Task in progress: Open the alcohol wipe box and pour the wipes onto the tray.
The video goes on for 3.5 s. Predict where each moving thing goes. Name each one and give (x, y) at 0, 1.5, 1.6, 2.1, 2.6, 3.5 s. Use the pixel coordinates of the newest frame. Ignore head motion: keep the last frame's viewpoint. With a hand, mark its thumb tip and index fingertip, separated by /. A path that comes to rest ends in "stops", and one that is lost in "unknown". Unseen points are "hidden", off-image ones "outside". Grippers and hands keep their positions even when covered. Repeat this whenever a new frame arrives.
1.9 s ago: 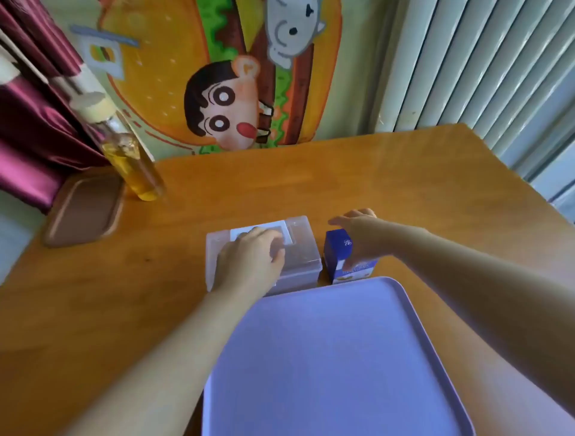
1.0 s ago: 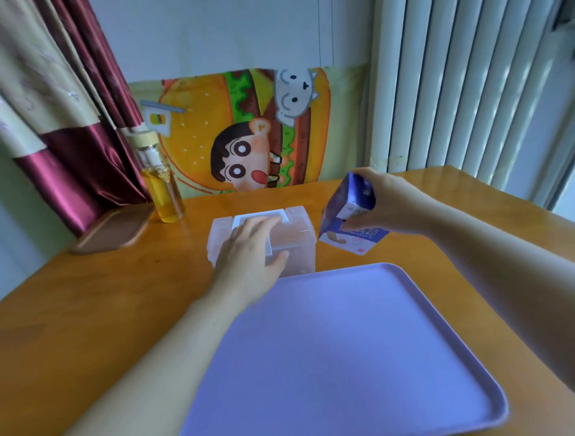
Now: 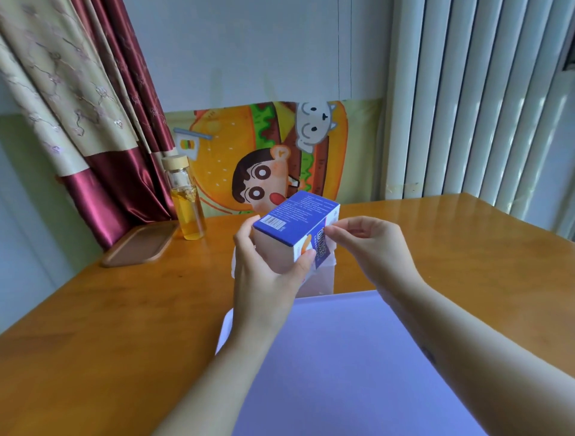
blue and white wipe carton: (296, 234) (301, 250) (301, 251) (293, 247) (285, 243) (330, 290)
left hand: (314, 249)/(265, 213) (286, 239)/(283, 231) (288, 238)/(282, 230) (270, 236)/(277, 225) (255, 237)/(281, 229) (289, 259)/(295, 219)
right hand: (328, 220)/(330, 227) (324, 230)/(325, 210) (317, 241)/(325, 208) (325, 238)/(320, 216) (348, 212)/(338, 208) (339, 241)/(341, 241)

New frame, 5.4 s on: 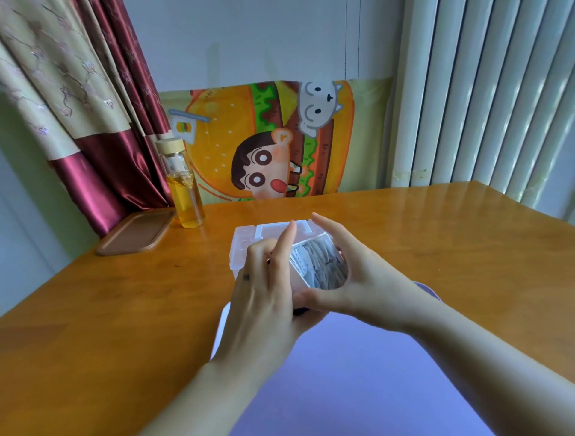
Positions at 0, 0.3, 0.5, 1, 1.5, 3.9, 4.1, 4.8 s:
blue and white wipe carton: (311, 272) (318, 280) (315, 283) (309, 289) (306, 290) (271, 273) (285, 269) (284, 271)
pile of wipe packets: (319, 264) (331, 270) (327, 275) (318, 287) (323, 296) (332, 344) (325, 357) (325, 357)
right hand: (289, 297)/(306, 210) (313, 300)/(304, 237) unknown

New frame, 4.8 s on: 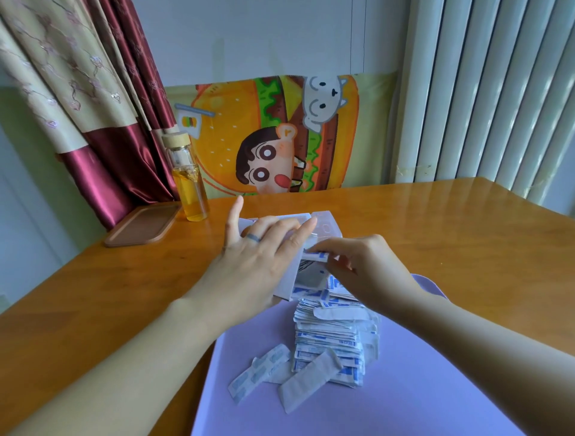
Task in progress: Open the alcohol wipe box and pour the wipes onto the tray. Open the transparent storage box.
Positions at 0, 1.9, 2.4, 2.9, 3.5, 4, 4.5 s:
blue and white wipe carton: (287, 261) hidden (306, 229) (379, 197) (387, 243) (383, 237) (383, 237)
transparent storage box: (296, 246) (296, 246) (296, 246) (296, 246) (296, 246) (286, 242) (286, 244)
right hand: (323, 257)/(308, 251) (347, 301)/(345, 293) (312, 278)/(313, 205) (375, 214)/(403, 180) (391, 246)/(399, 228) (308, 261)/(301, 219) (310, 248)/(297, 220)

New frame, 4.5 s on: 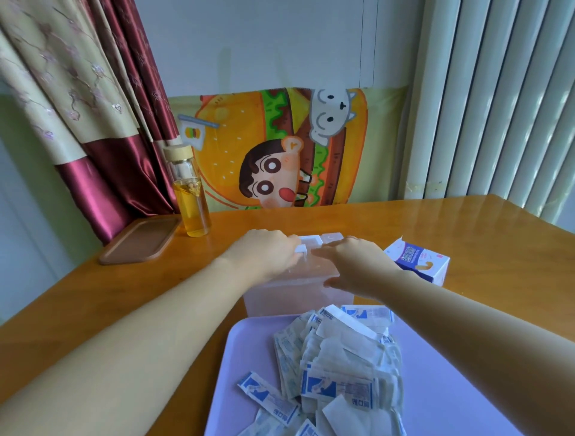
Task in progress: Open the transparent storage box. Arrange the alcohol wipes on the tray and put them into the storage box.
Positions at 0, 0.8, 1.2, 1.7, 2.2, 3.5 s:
left hand: (301, 244)/(293, 237) (263, 237)/(233, 220) (268, 268)/(252, 240) (268, 265)/(258, 243) (290, 293)/(302, 281) (310, 306)/(332, 303)
right hand: (321, 277)/(307, 245) (319, 255)/(313, 232) (335, 189)/(336, 180) (325, 243)/(331, 233) (336, 330)/(337, 324) (333, 305)/(323, 316)

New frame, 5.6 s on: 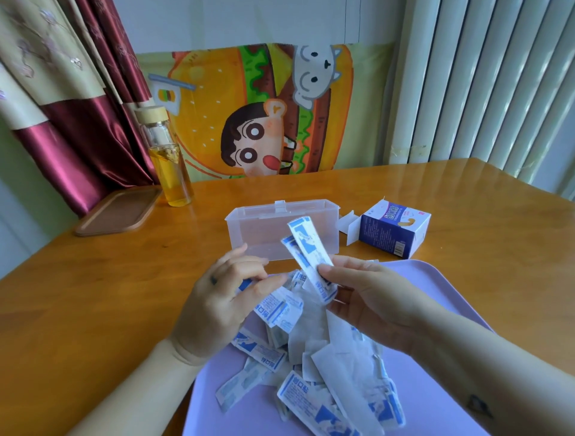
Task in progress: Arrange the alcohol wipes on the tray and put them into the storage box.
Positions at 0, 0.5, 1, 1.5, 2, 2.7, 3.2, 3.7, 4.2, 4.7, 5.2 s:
small stack of wipe packets: (311, 257) (296, 277) (331, 253) (316, 260) (319, 255) (323, 252) (345, 241) (336, 256) (285, 265) (304, 275) (312, 268)
right hand: (314, 268)/(307, 266) (295, 291)/(299, 288) (324, 262)/(315, 252) (301, 274)/(288, 260) (311, 269)/(299, 257) (315, 257)/(303, 247) (325, 246)/(317, 238) (322, 268)/(312, 263) (312, 297)/(310, 257) (304, 336)/(283, 205) (301, 318)/(274, 228)

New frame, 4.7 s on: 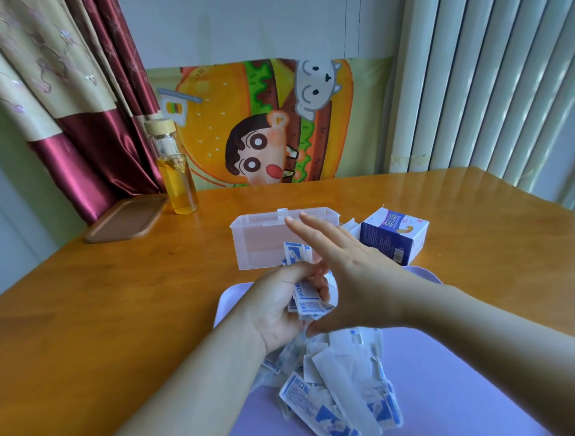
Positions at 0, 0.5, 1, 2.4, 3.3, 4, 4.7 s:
small stack of wipe packets: (305, 279) (311, 271) (311, 257) (304, 234) (276, 172) (258, 250) (249, 267)
left hand: (326, 268)/(326, 273) (332, 272)/(336, 275) (334, 259)/(334, 266) (320, 248)/(322, 254) (238, 213)/(243, 197) (245, 241)/(250, 217) (245, 242)/(249, 219)
right hand: (304, 337)/(285, 212) (301, 319)/(276, 234) (306, 309)/(284, 246) (313, 250)/(302, 206) (287, 167)/(287, 174) (267, 249)/(269, 250) (255, 258)/(259, 259)

